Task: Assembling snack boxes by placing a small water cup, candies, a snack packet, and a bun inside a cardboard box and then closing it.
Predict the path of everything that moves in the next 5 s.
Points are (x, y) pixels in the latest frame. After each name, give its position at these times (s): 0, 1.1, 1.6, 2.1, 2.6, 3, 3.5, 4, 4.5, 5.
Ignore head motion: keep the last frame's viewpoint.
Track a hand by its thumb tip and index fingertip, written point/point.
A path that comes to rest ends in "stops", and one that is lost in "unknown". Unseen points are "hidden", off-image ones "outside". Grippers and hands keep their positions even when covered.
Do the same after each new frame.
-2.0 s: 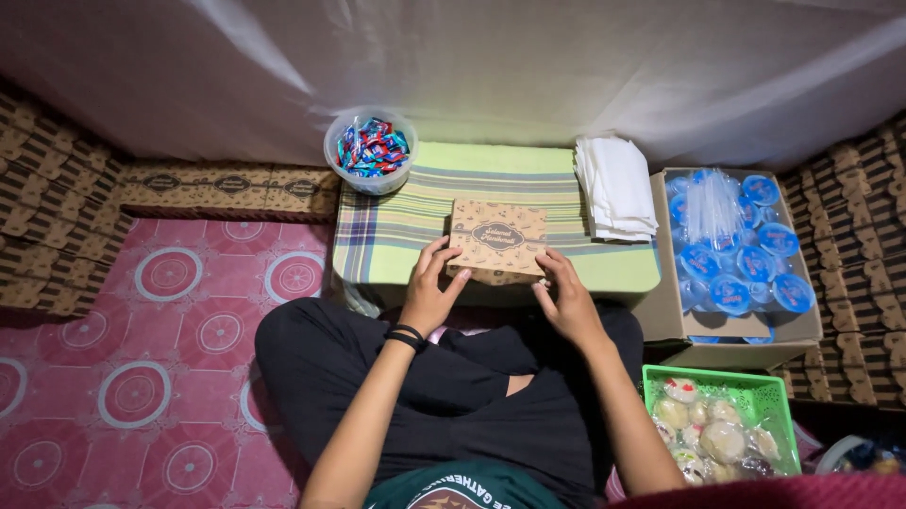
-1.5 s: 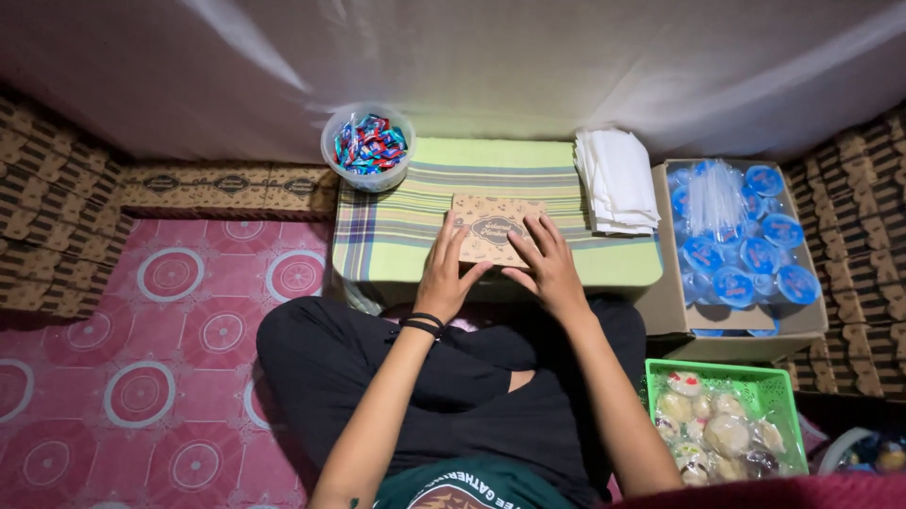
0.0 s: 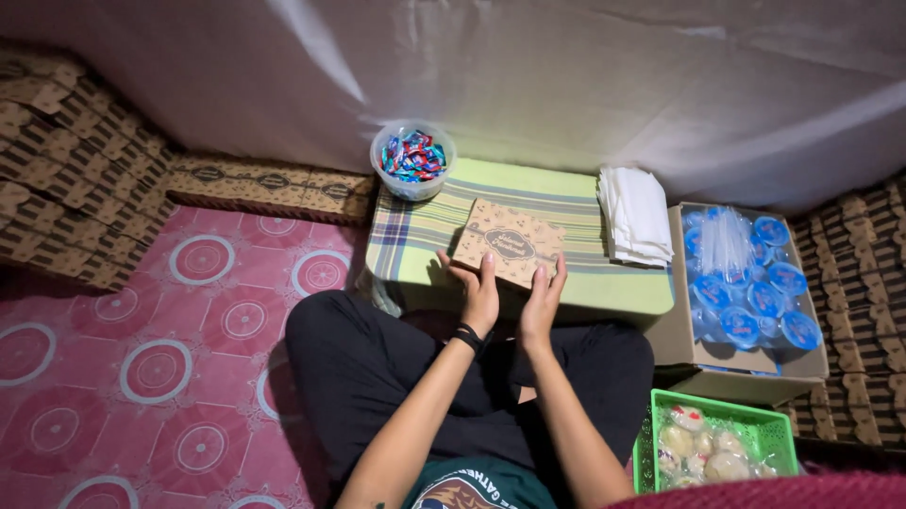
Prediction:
brown printed cardboard snack box: (508, 245) (257, 214) (207, 251) (196, 231) (180, 210) (182, 210) (201, 211) stops
left hand: (486, 253)/(438, 248) (249, 225)/(244, 236) (192, 259)/(190, 269) (226, 267)/(198, 246) (206, 241)/(189, 226) (227, 247)/(193, 220) (439, 252)/(431, 232) (499, 252)/(493, 226) stops
right hand: (544, 268)/(562, 252) (513, 251)/(529, 233) (514, 253)/(521, 242) (509, 246)/(516, 236) (513, 248)/(517, 234) (515, 247)/(520, 231) (518, 249)/(524, 236) (522, 252)/(527, 240) (694, 240)/(693, 238) outside

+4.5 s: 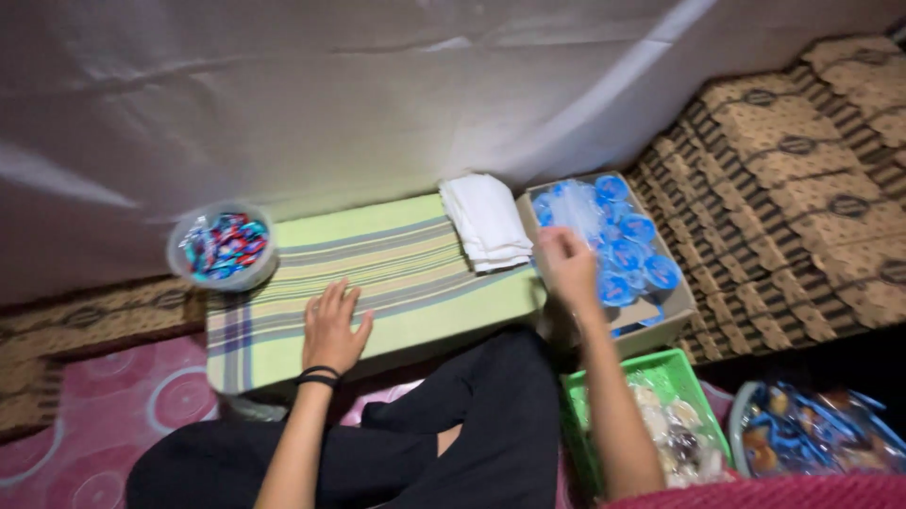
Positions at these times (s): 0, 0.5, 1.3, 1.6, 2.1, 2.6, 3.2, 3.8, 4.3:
brown printed cardboard snack box: (881, 266) (881, 266) (894, 291) (902, 292) outside (521, 234) (374, 305) (364, 311) (378, 300)
left hand: (369, 314)/(358, 291) (370, 311)/(355, 288) (373, 306)/(360, 283) (372, 305)/(360, 282) (370, 306)/(359, 283) (362, 307)/(356, 287) (328, 318)/(327, 307) (303, 296)/(299, 274) (332, 296)/(337, 275)
right hand: (541, 241)/(541, 238) (880, 308)/outside (862, 306)/(871, 346) (869, 307)/(893, 328) (905, 336)/(898, 359) (562, 275)/(581, 254) (426, 274)/(431, 265) (435, 265)/(440, 243) (428, 268)/(421, 245)

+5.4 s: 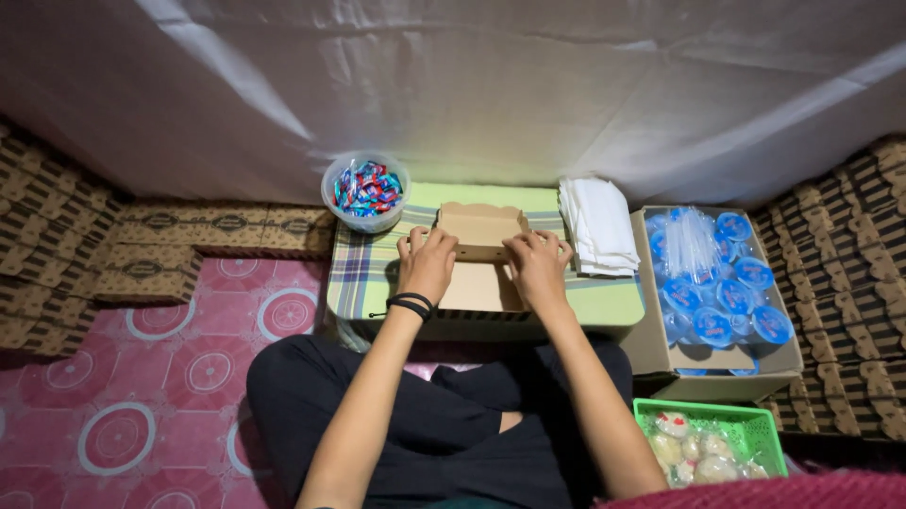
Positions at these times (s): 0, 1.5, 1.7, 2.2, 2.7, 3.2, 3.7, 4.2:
brown printed cardboard snack box: (478, 269) (499, 260) (500, 260) (487, 255) stops
white paper napkin: hidden (603, 217) (601, 216) (620, 217) (515, 261) (481, 292) (487, 282) (476, 278)
left hand: (452, 255)/(456, 244) (444, 276)/(436, 259) (443, 276)/(436, 260) (428, 271)/(427, 256) (500, 289)/(493, 264) (498, 292)/(480, 291) (467, 277)/(453, 283) (466, 284)/(462, 290)
right hand: (508, 259)/(504, 246) (603, 246)/(611, 237) (592, 250)/(604, 239) (664, 236)/(659, 235) (571, 279)/(552, 265) (485, 312)/(504, 268) (508, 294)/(514, 276) (510, 270)/(508, 259)

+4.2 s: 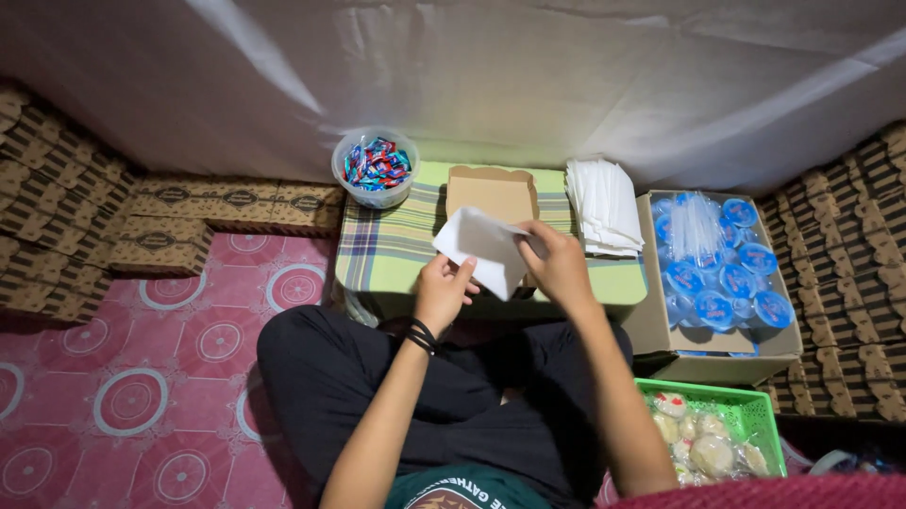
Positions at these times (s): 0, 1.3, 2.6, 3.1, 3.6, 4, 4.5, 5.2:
white paper napkin: (483, 252) (478, 255) (496, 235) (487, 243) (486, 243) (491, 230) (488, 248) (485, 260)
left hand: (473, 258)/(468, 264) (510, 299)/(501, 276) (465, 242)/(441, 211) (434, 277)/(438, 232) (458, 255)/(453, 250) (463, 245)/(449, 240) (466, 261)/(449, 238) (492, 278)/(477, 262)
right hand: (517, 244)/(516, 232) (497, 233)/(497, 226) (539, 213)/(527, 203) (521, 224)/(513, 212) (512, 239)/(502, 226) (525, 228)/(517, 215) (518, 236)/(506, 221) (500, 237)/(491, 235)

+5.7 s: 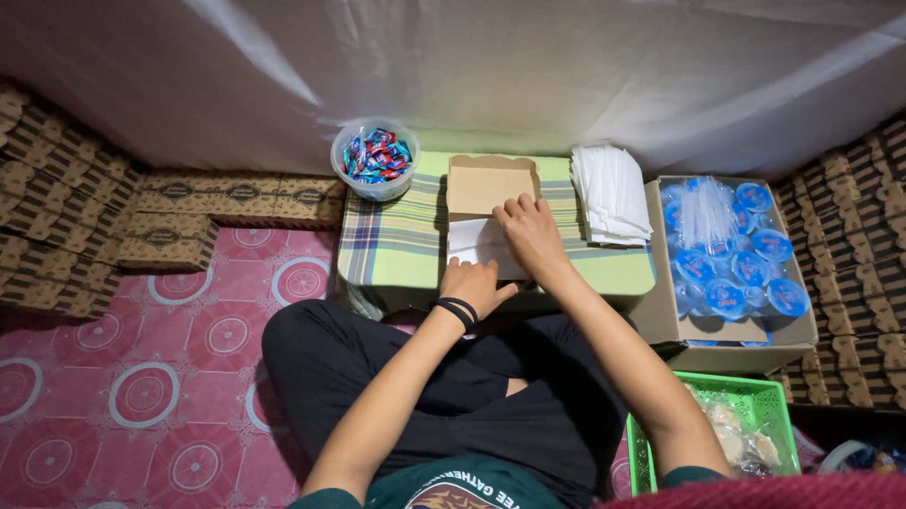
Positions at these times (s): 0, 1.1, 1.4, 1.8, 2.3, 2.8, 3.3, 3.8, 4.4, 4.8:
left hand: (516, 284)/(487, 270) (505, 298)/(488, 291) (507, 297)/(488, 292) (504, 297)/(487, 291) (509, 293)/(494, 279) stops
right hand: (507, 219)/(502, 216) (476, 247)/(462, 235) (469, 258)/(459, 248) (493, 227)/(483, 223) (487, 225)/(478, 225) (486, 229)/(475, 225) (485, 224)/(477, 223) (478, 241)/(479, 234) (504, 249)/(511, 248) (504, 264)/(508, 257)

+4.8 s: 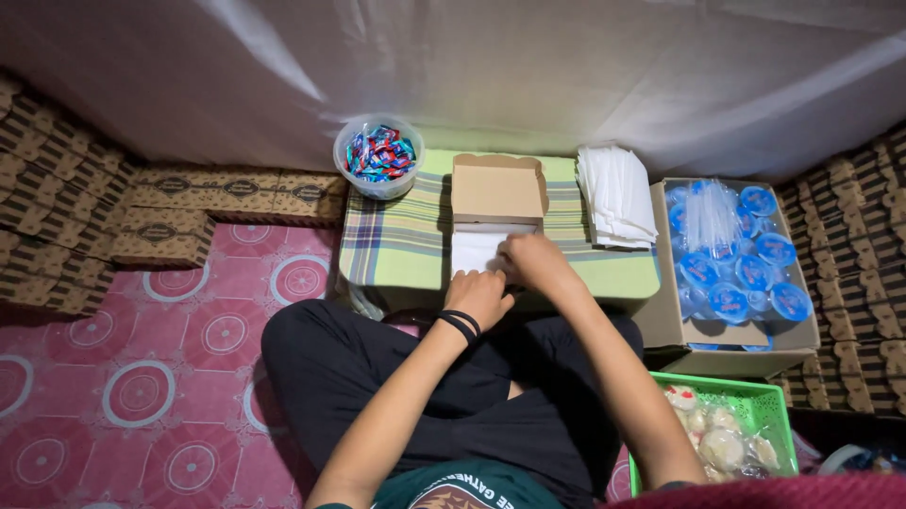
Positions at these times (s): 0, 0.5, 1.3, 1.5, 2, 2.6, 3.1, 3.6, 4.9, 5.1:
small water cup with blue lid: (790, 301) (790, 301) (790, 301) (790, 301) (782, 297) (812, 305) (697, 266) (536, 288) (502, 256) (516, 250)
left hand: (508, 296)/(495, 279) (464, 249)/(452, 239) (443, 248)/(443, 240) (440, 250)/(440, 241) (440, 248)/(441, 239) (436, 249)/(440, 241) (431, 249)/(434, 239) (528, 325)/(519, 266) (486, 253)/(493, 239) (489, 254)/(488, 239)
right hand: (507, 265)/(511, 259) (541, 263)/(543, 245) (703, 301)/(702, 289) (758, 326)/(772, 307) (765, 316)/(793, 282) (794, 311)/(834, 294) (657, 276)/(720, 238) (517, 317)/(532, 280) (503, 274)/(525, 224) (494, 274)/(535, 226)

